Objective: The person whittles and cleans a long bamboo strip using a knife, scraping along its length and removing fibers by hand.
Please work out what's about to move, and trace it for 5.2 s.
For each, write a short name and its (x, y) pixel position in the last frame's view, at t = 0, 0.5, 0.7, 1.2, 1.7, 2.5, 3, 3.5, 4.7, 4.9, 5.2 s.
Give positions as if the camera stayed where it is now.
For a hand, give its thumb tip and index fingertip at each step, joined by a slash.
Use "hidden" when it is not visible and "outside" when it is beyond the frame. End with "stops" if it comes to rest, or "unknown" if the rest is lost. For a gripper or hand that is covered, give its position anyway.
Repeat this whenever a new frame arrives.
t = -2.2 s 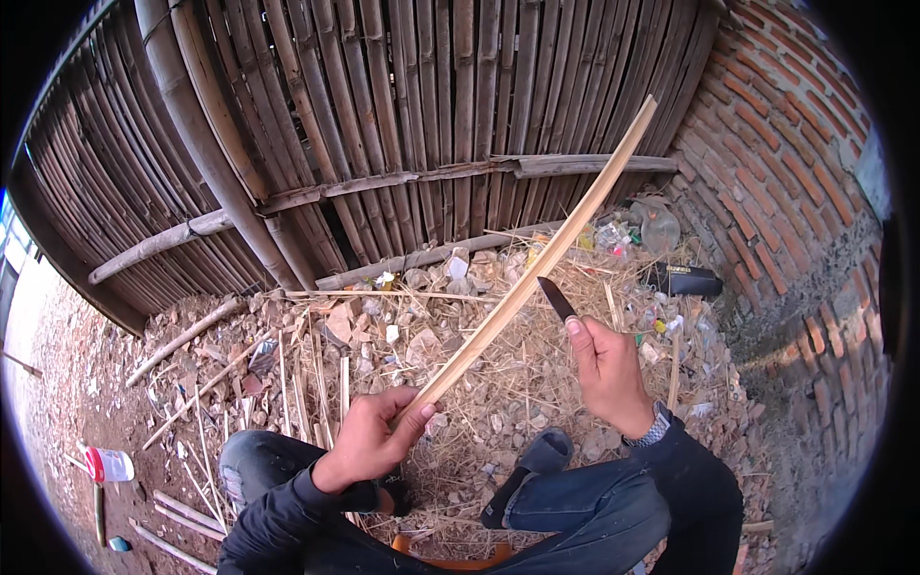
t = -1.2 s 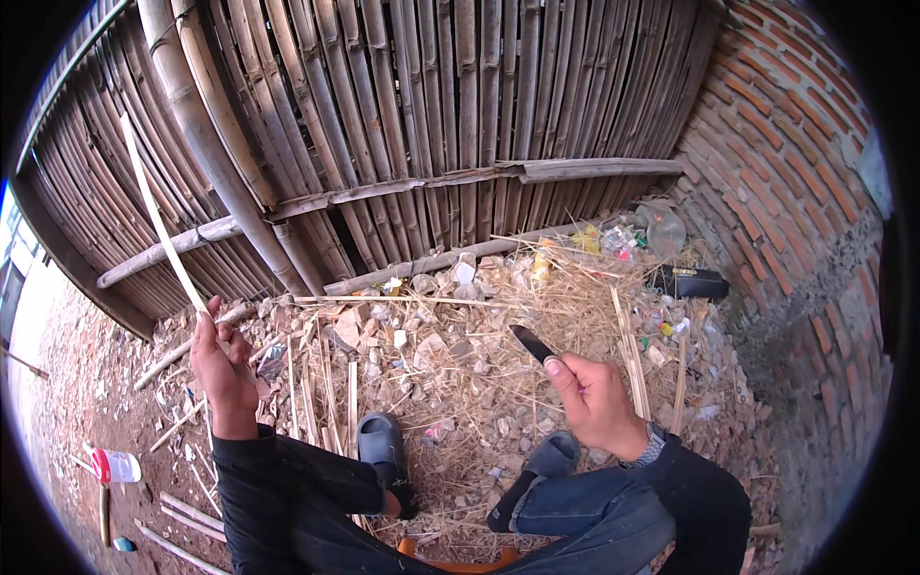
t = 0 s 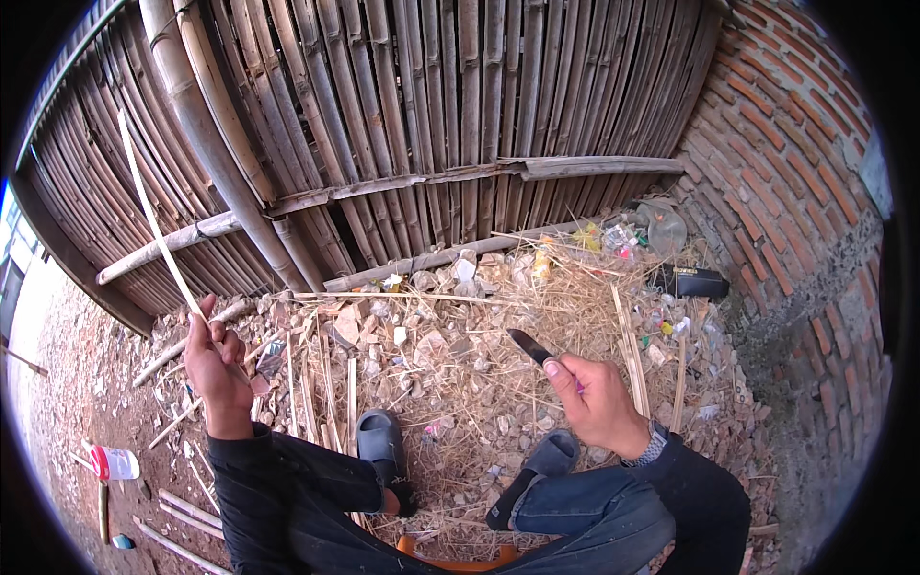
long pale bamboo strip: (149, 216) (154, 211) (261, 166) (552, 254) (559, 266) (549, 252) (561, 257) (550, 252) (537, 242) (516, 234) (496, 198)
pink-handled knife: (551, 362) (548, 365) (555, 357) (599, 319) (574, 336) (577, 319) (578, 328) (561, 330) (508, 386) (513, 366) (567, 345)
left hand: (189, 315)/(210, 296) (199, 315)/(220, 299) (286, 326)/(310, 322) (426, 394)/(435, 391) (435, 402)/(439, 402) (427, 397)/(437, 398) (436, 398)/(438, 409) (435, 401)/(438, 413) (437, 393)/(441, 409) (431, 390)/(438, 401) (431, 391)/(449, 388)
right hand: (549, 367)/(566, 390) (546, 368)/(564, 391) (549, 362)/(567, 386) (598, 322)/(606, 351) (576, 338)/(587, 361) (572, 328)/(581, 353) (579, 332)/(584, 355) (555, 343)/(567, 363) (509, 389)/(528, 404) (504, 387)/(523, 402) (538, 349)/(540, 360)

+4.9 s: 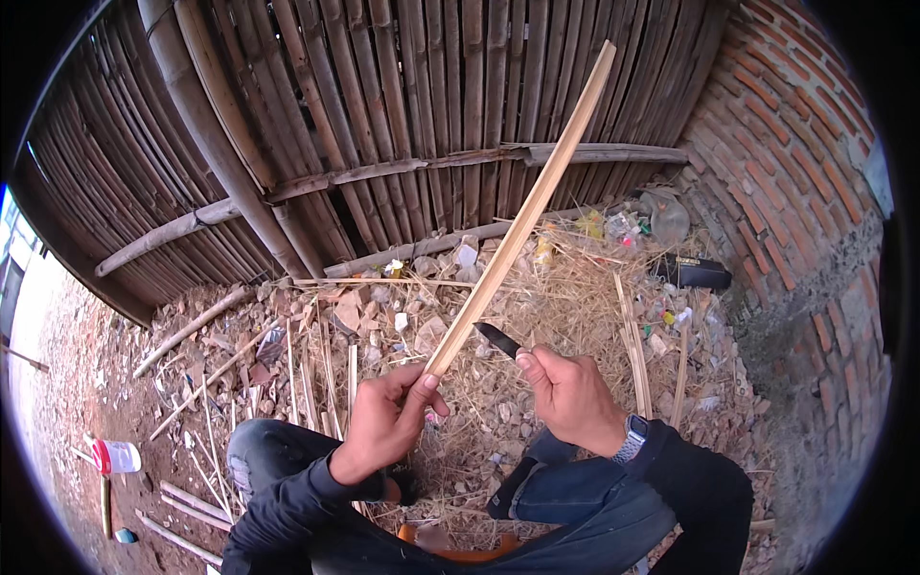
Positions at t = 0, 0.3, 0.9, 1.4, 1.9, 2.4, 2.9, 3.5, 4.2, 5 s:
long pale bamboo strip: (526, 218) (506, 181) (362, 291) (426, 365) (442, 376) (441, 376) (430, 377) (426, 383) (431, 360) (436, 370)
pink-handled knife: (522, 354) (577, 333) (545, 366) (637, 300) (519, 367) (554, 329) (509, 362) (544, 318) (516, 349) (509, 352)
left hand: (437, 377)/(444, 389) (438, 378)/(456, 376) (458, 403)/(454, 383) (406, 372)/(395, 372) (444, 387)/(428, 393) (438, 390)/(424, 392) (435, 386)/(420, 392) (432, 396)/(420, 402) (429, 375)/(422, 389) (434, 381)/(425, 395)
right hand: (512, 375)/(531, 391) (548, 337)/(549, 348) (516, 396)/(528, 384) (615, 304)/(626, 313) (505, 374)/(530, 378) (526, 341)/(552, 353) (504, 364)/(529, 367) (537, 325)/(557, 335) (494, 362)/(525, 357) (513, 336)/(537, 348)

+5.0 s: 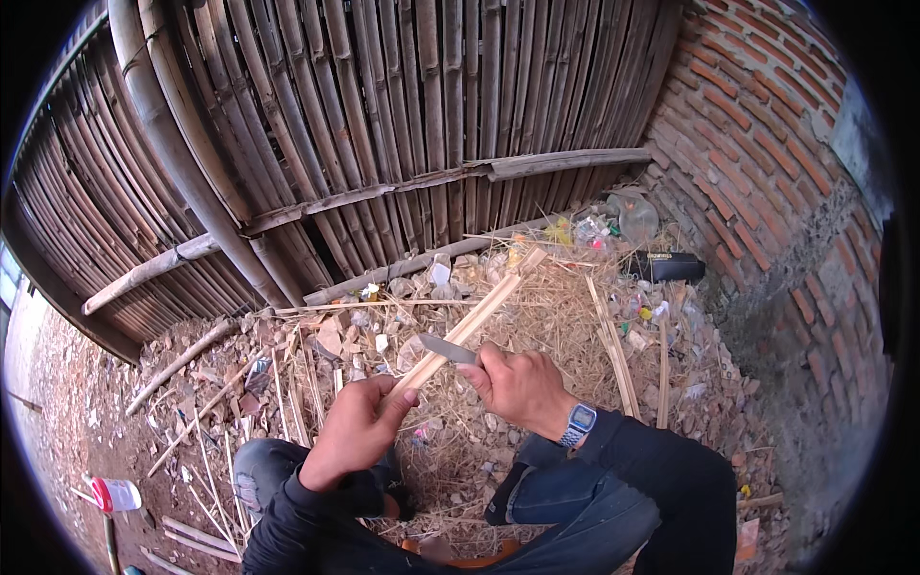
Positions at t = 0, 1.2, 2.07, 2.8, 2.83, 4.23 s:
long pale bamboo strip: (410, 384) (420, 399) (430, 384) (415, 357) stops
pink-handled knife: (477, 361) (587, 280) (588, 277) (576, 261) (577, 261) (525, 322)
left hand: (408, 394)/(402, 409) (416, 410)/(405, 412) (412, 410)/(407, 404) (380, 397)/(376, 410) stops
right hand: (479, 345)/(504, 354) (563, 277)/(569, 284) (550, 271)/(562, 291) (576, 261)/(582, 276) (575, 262)/(582, 277) (519, 325)/(533, 348)

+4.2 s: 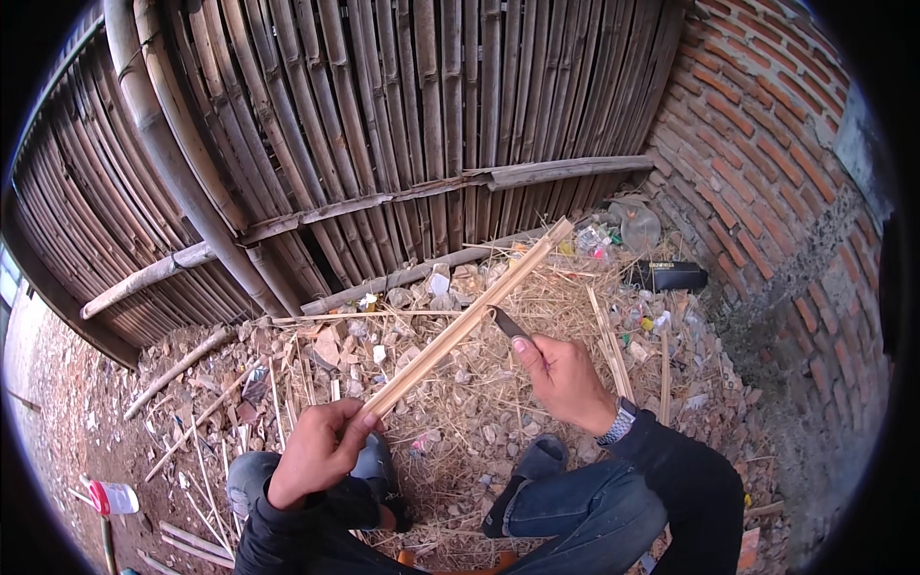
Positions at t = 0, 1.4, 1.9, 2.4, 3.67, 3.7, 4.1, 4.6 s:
long pale bamboo strip: (408, 377) (423, 375) (433, 368) (451, 357) (488, 325) (490, 328) (501, 304) (498, 333)
pink-handled knife: (525, 341) (512, 328) (501, 349) (618, 280) (589, 272) (602, 262) (602, 254) (579, 284)
left hand: (373, 419)/(375, 431) (386, 407)/(381, 441) (380, 412)/(383, 440) (354, 426)/(346, 434) (378, 429)/(374, 454) (378, 428)/(374, 455) (385, 421)/(383, 449) (383, 429)/(378, 449)
right hand: (518, 344)/(532, 367) (510, 330)/(514, 352) (480, 357)/(493, 376) (610, 269)/(603, 293) (597, 269)/(590, 301) (604, 263)/(595, 294) (602, 253)/(595, 287) (579, 288)/(573, 311)

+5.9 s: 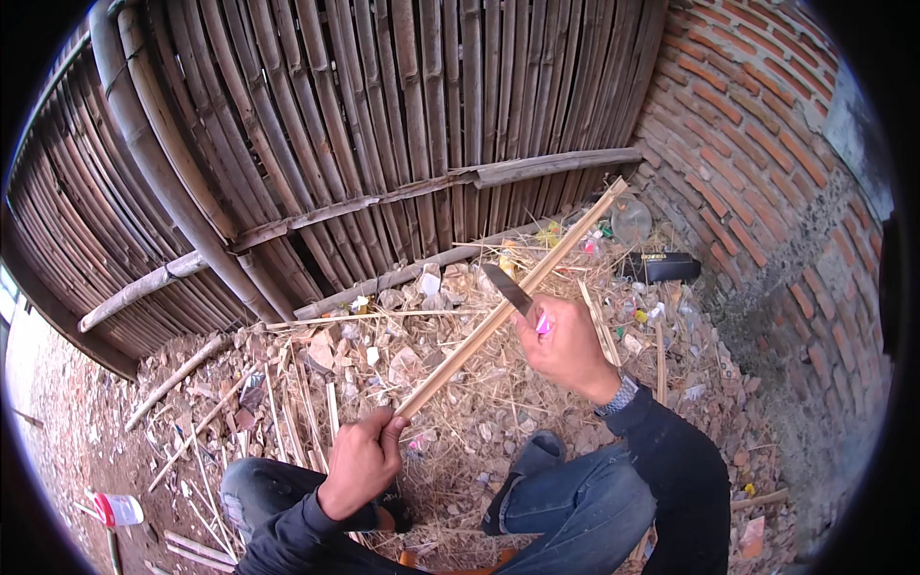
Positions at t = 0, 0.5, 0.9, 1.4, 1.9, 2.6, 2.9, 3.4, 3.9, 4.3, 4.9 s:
long pale bamboo strip: (494, 321) (462, 283) (490, 299) (474, 284) (407, 276) (397, 198) (389, 283) (480, 367) (467, 344) (480, 352) (468, 332)
pink-handled knife: (532, 312) (541, 266) (579, 253) (529, 293) (527, 318) (506, 329) (550, 316) (555, 319) (522, 359) (476, 394) (460, 373)
left hand: (395, 420)/(392, 431) (365, 398)/(369, 417) (382, 408)/(372, 428) (368, 404)/(367, 428) (436, 428)/(444, 425) (404, 398)/(368, 356) (375, 401)/(349, 359) (386, 436)/(388, 426) (414, 433)/(427, 433) (427, 439)/(443, 436) (416, 433)/(420, 446)
right hand: (515, 318)/(535, 332) (540, 269)/(541, 297) (578, 254)/(576, 280) (530, 297)/(536, 327) (462, 349)/(509, 349) (493, 345)/(511, 349) (549, 333)/(548, 331) (567, 336)/(560, 330) (510, 375)/(512, 369) (480, 411)/(481, 393) (455, 398)/(486, 402)

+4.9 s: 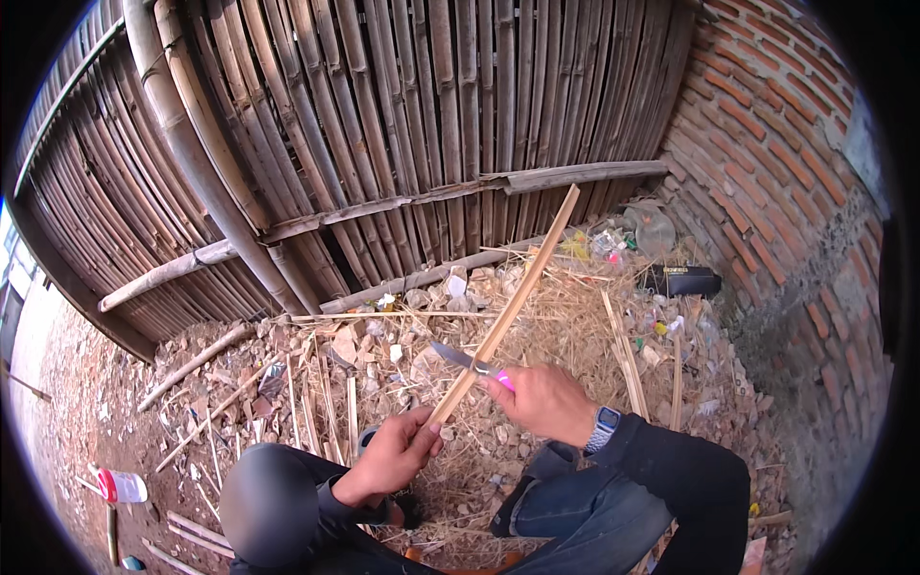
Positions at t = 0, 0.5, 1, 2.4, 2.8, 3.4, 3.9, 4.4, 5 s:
long pale bamboo strip: (497, 331) (481, 331) (503, 312) (513, 326) (532, 324) (490, 372) (446, 379) (435, 387) (493, 412)
pink-handled knife: (487, 371) (627, 295) (510, 354) (693, 206) (629, 250) (565, 300) (491, 384) (567, 285) (622, 263)
left hand: (441, 426)/(443, 440) (418, 442)/(432, 440) (444, 423)/(457, 422) (406, 449)/(421, 453) (422, 455)/(439, 454) (441, 438)/(453, 430) (434, 420)/(448, 419) (412, 438)/(429, 432) (453, 475)/(467, 446)
right hand: (481, 394)/(510, 401) (629, 287)/(636, 319) (496, 366)/(525, 376) (687, 195)/(693, 224) (584, 260)/(607, 287) (516, 341)/(557, 355) (476, 395)/(510, 400) (557, 288)/(580, 318) (565, 282)/(598, 306)

